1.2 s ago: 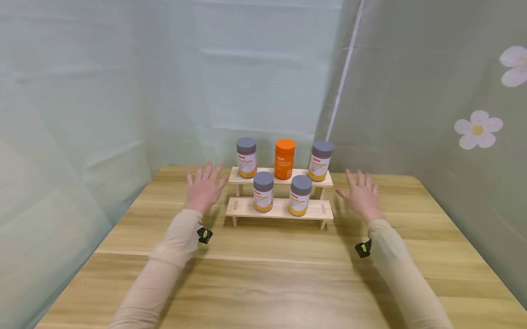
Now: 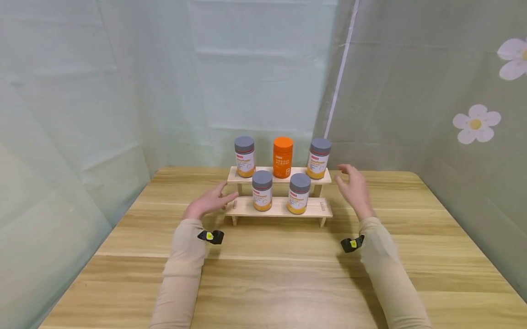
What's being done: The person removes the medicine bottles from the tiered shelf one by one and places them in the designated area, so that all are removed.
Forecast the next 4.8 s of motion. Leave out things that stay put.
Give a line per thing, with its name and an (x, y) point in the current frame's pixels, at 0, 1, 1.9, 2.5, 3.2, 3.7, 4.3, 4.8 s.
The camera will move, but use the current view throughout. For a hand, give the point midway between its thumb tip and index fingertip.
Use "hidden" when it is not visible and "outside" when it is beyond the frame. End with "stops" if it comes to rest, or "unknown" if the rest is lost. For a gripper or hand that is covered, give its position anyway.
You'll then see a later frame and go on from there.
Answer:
white and yellow medicine bottle with gray cap: (318, 159) (318, 158) (324, 158) (349, 155) (352, 165) (350, 176) (345, 184) (345, 186)
left hand: (224, 186) (226, 200) stops
right hand: (329, 171) (314, 161) (318, 161) (342, 159) (345, 170) (344, 178) (339, 187) (338, 188)

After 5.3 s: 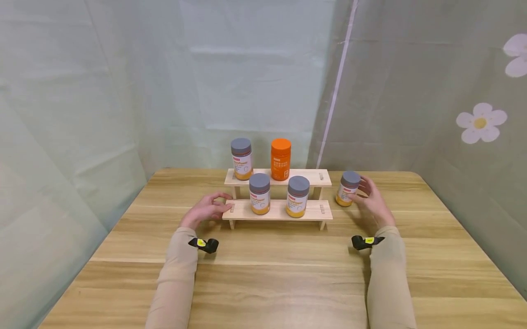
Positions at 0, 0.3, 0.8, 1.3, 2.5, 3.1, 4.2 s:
right hand: (346, 185) (350, 180) (354, 174) (346, 169) (309, 162) (292, 161) (274, 155)

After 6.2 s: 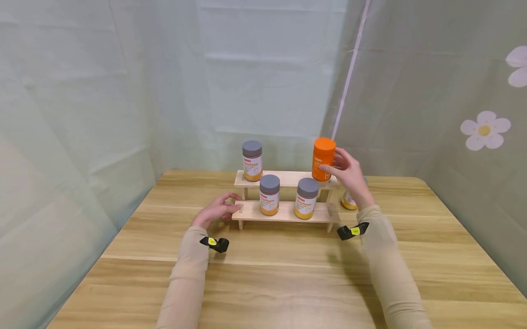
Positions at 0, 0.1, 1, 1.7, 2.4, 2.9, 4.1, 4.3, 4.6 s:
orange medicine bottle: (323, 159) (326, 161) (344, 165) (361, 164) (383, 165) (392, 173) (381, 194) stops
right hand: (316, 156) (319, 157) (339, 162) (355, 161) (377, 164) (385, 172) (375, 191) stops

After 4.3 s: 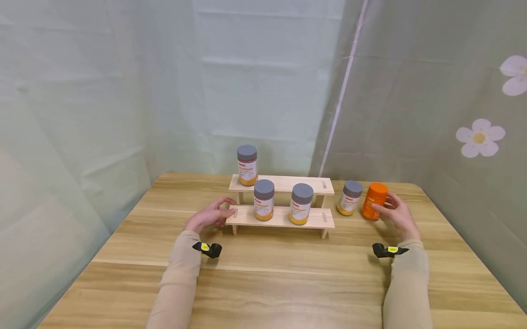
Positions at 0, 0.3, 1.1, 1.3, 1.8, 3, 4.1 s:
right hand: (368, 198) (370, 199) (373, 193) (378, 187) (384, 179) (372, 174) (335, 172)

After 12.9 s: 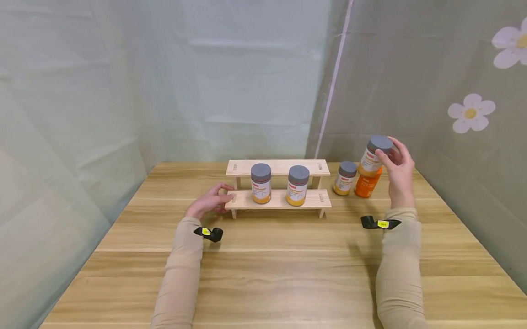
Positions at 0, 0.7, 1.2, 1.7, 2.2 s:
white and yellow medicine bottle with gray cap: (375, 156) (398, 162) (402, 166) (397, 176) (394, 182)
right hand: (374, 143) (400, 149) (402, 154) (396, 163) (394, 170)

